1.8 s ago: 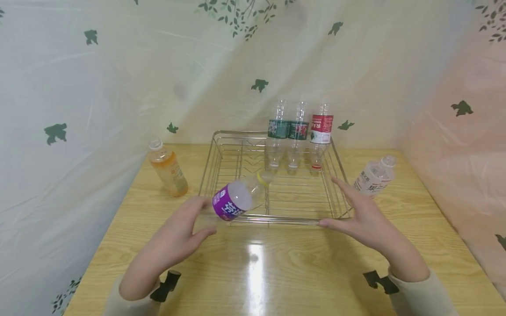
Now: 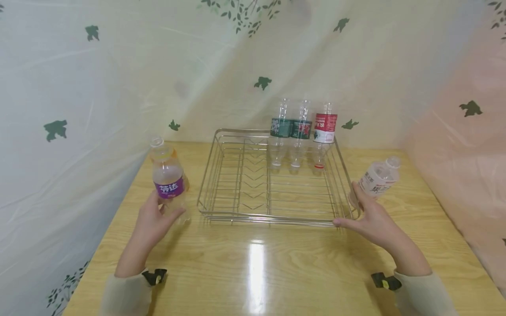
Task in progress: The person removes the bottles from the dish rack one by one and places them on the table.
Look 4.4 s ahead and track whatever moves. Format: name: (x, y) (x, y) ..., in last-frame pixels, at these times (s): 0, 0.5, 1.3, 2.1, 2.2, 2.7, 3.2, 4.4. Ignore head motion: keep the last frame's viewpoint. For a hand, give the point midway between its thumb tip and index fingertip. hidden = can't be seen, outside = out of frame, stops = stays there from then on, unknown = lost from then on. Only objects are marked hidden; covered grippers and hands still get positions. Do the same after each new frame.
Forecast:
left hand: (179, 198) (175, 194) (175, 194) (168, 189) (166, 187) (156, 178) (153, 169) (167, 155)

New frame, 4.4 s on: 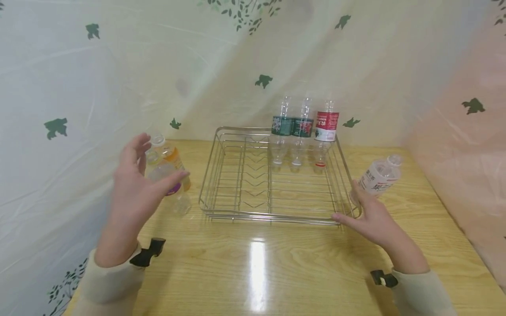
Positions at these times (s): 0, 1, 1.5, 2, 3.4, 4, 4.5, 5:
left hand: (168, 153) (217, 149) (239, 148) (247, 143) (272, 128) (274, 128) (278, 132) (282, 132)

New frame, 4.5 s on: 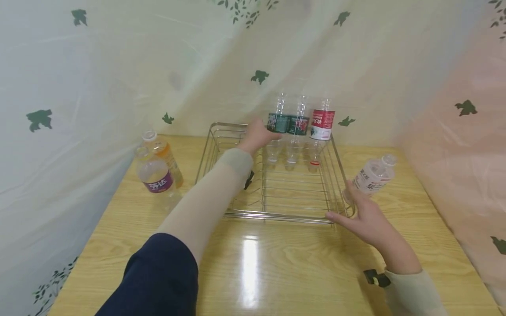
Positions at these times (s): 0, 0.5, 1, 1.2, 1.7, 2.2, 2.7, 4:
left hand: (274, 129) (278, 130) (279, 134) (281, 135) (281, 134) (281, 129) (283, 126) (285, 136)

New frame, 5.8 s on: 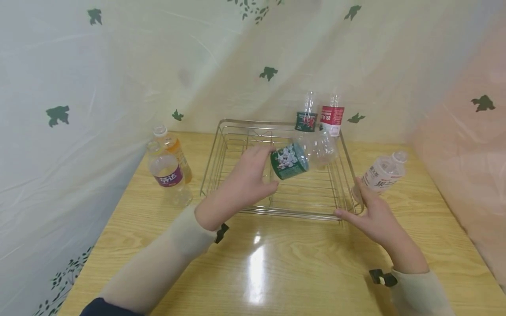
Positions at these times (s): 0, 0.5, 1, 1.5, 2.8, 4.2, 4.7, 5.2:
clear bottle with green white-flower label: (285, 163) (283, 170) (281, 175) (281, 181) (296, 197) (325, 190) (339, 187) (356, 185)
left hand: (277, 167) (274, 173) (273, 177) (272, 182) (286, 194) (266, 189) (237, 180) (223, 184)
right hand: (348, 192) (349, 193) (344, 191) (335, 190) (311, 197) (340, 196) (351, 195) (366, 192)

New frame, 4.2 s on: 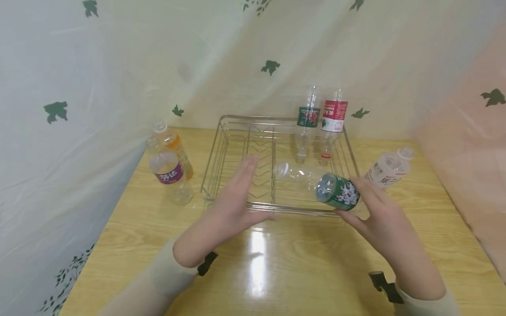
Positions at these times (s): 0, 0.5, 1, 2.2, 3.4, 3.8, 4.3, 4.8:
clear bottle with green white-flower label: (328, 188) (343, 184) (359, 180) (398, 186) (393, 195) (395, 195) (390, 198) (390, 198)
left hand: (267, 187) (238, 177) (224, 181) (219, 182) stops
right hand: (343, 194) (355, 194) (370, 190) (388, 197) (385, 201) (384, 202) (394, 197) (404, 193)

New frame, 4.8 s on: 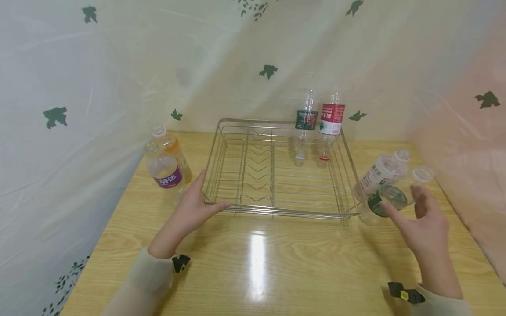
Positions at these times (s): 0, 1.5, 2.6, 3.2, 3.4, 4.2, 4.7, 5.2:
right hand: (401, 194) (426, 175) (411, 163) (380, 154) (370, 150) (330, 132) (315, 127) (306, 130)

